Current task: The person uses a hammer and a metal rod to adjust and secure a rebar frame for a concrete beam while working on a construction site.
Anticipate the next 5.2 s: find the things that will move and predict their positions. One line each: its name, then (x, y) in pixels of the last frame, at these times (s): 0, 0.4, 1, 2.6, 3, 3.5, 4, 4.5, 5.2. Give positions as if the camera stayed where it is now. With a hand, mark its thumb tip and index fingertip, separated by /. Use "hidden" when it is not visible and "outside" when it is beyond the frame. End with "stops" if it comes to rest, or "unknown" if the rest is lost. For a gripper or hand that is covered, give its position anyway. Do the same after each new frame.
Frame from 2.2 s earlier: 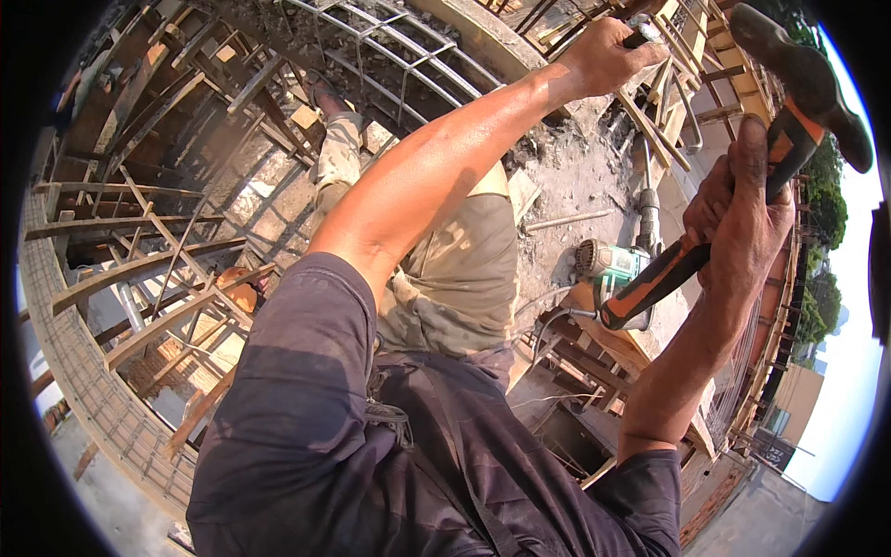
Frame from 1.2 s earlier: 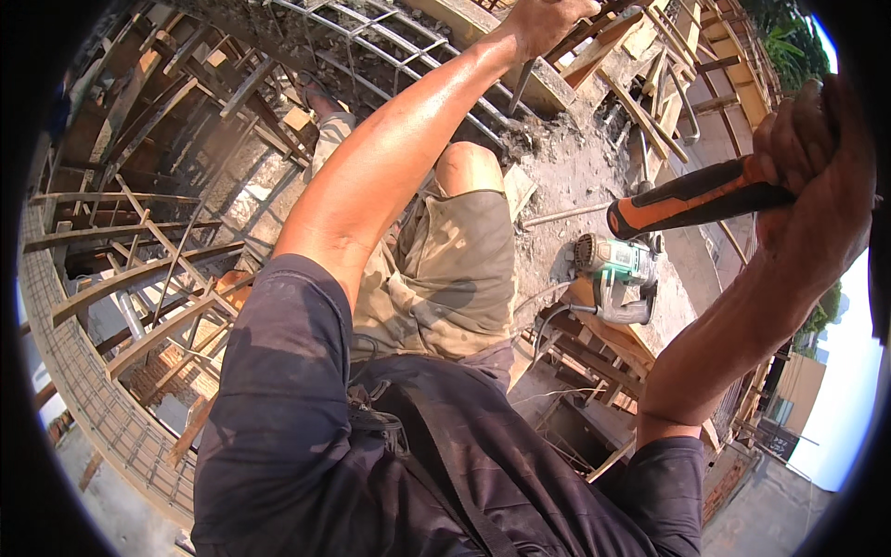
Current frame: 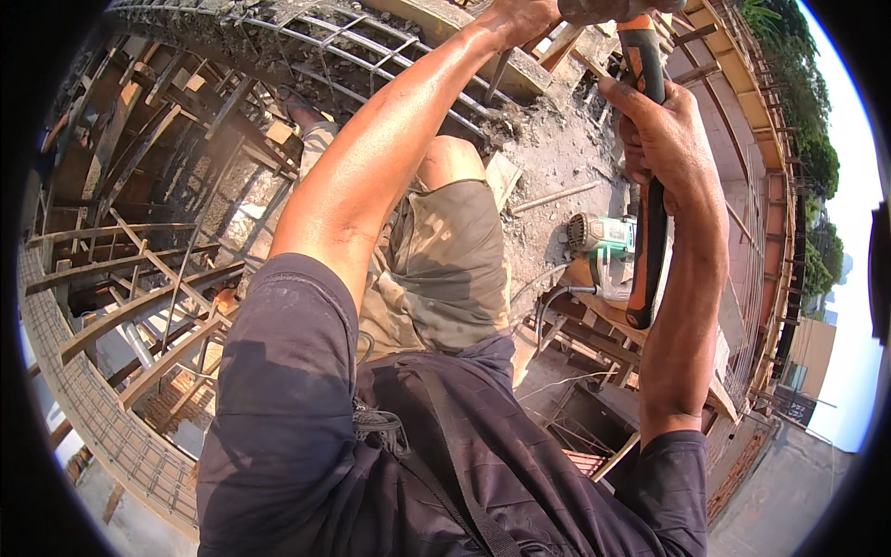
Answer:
ball-peen hammer with orange and black handle: (650, 125) (668, 118) (697, 106) (757, 136) (771, 196) (604, 211) (537, 312) (521, 292) (515, 283)
steel chisel rod: (507, 53) (514, 53) (514, 55) (520, 64) (503, 56) (450, 30) (478, 44) (366, 112) (296, 125)
left hand: outside (588, 11)/(575, 22) (590, 30)/(580, 36) (575, 46)/(561, 41) (575, 46)/(569, 45) outside outside unknown

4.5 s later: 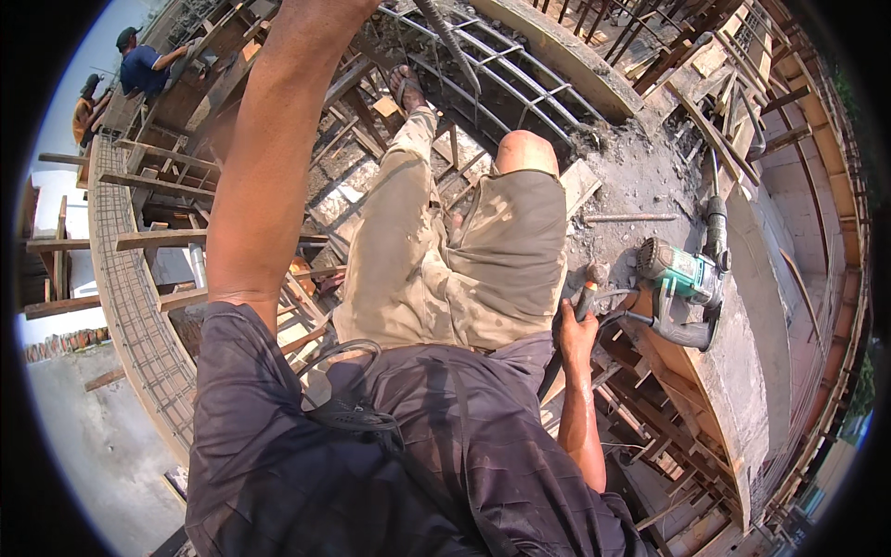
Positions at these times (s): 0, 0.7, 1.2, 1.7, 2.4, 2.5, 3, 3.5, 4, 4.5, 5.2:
ball-peen hammer with orange and black handle: (579, 315) (576, 303) (580, 319) (590, 327) (604, 331) (603, 320) (623, 239) (584, 207) (571, 129) (561, 118) (575, 90)
steel chisel rod: (439, 28) (394, 57) (396, 67) (421, 83) (471, 90) (499, 113) (504, 107) (506, 105) (513, 106) (516, 104) (521, 106)
right hand: (564, 301)/(563, 316) (563, 302)/(568, 307) (562, 313)/(569, 321) (568, 329)/(575, 324) (577, 326)/(582, 320) (583, 321)/(590, 323) (610, 231)/(613, 242) (575, 195)/(578, 203) (550, 121)/(564, 137) (549, 102)/(574, 128) (553, 78)/(577, 103)

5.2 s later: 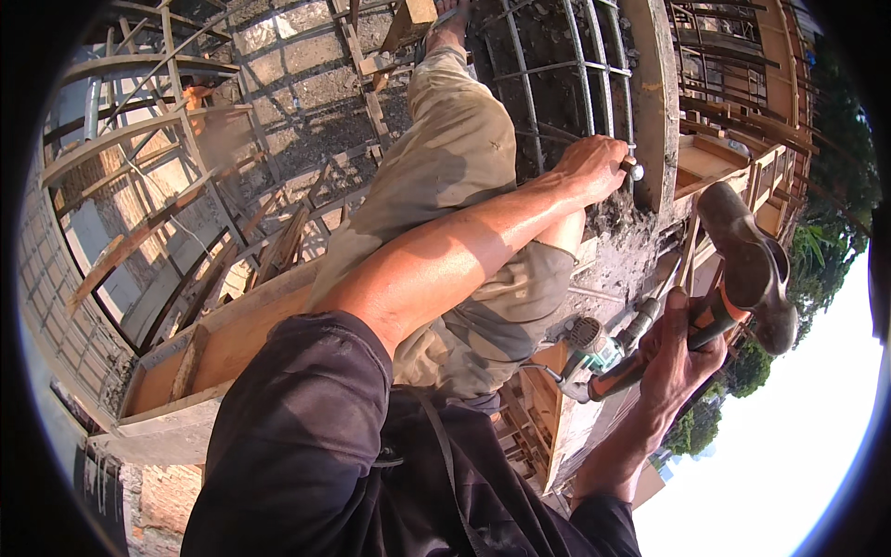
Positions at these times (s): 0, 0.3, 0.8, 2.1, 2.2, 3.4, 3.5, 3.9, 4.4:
ball-peen hammer with orange and black handle: (689, 327) (651, 280) (678, 302) (637, 293) (708, 336) (763, 391) (757, 387) (701, 313) (646, 361)
left hand: (615, 170)/(620, 163) (613, 170)/(618, 163) (606, 175)/(615, 168) (593, 173)/(603, 150) (593, 172)/(602, 149) (597, 169)/(593, 151) (596, 170)/(594, 150) (622, 172)/(609, 156) (636, 159)/(610, 162)
right hand: (689, 295)/(677, 322) (668, 268)/(660, 303) (678, 276)/(667, 310) (624, 271)/(623, 299) (701, 295)/(688, 331) (784, 339)/(752, 376) (787, 342)/(749, 370) (683, 266)/(683, 295) (636, 337)/(627, 352)

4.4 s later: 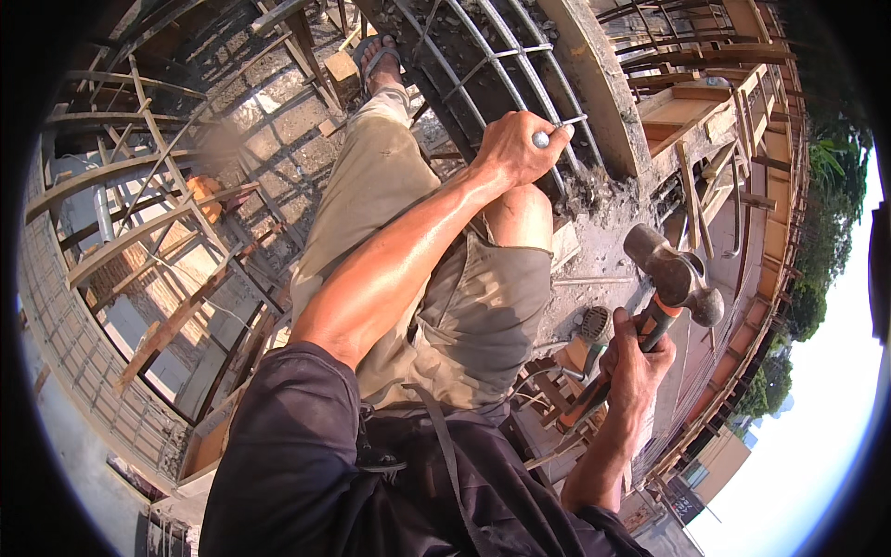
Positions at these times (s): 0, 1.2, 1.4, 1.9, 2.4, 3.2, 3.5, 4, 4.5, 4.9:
ball-peen hammer with orange and black handle: (642, 334) (569, 350) (593, 345) (653, 312) (680, 315) (635, 304) (653, 297) (689, 335) (719, 356) (763, 388)
steel chisel rod: (535, 139) (484, 77) (535, 127) (539, 131) (545, 132) stops
left hand: (568, 125)/(549, 138) (525, 45)/(516, 94) (586, 104)/(560, 136) (613, 142)/(588, 157) (607, 146)/(581, 147) (578, 162)/(577, 155) (583, 164)/(582, 155) (573, 165)/(576, 155) (581, 159)/(573, 151) (574, 155)/(569, 150)
right hand: (621, 310)/(618, 330) (547, 334)/(552, 355) (563, 326)/(567, 347) (626, 264)/(625, 299) (658, 252)/(652, 293) (620, 273)/(624, 306) (627, 255)/(624, 277) (663, 276)/(652, 288) (710, 276)/(687, 315) (762, 304)/(736, 355)

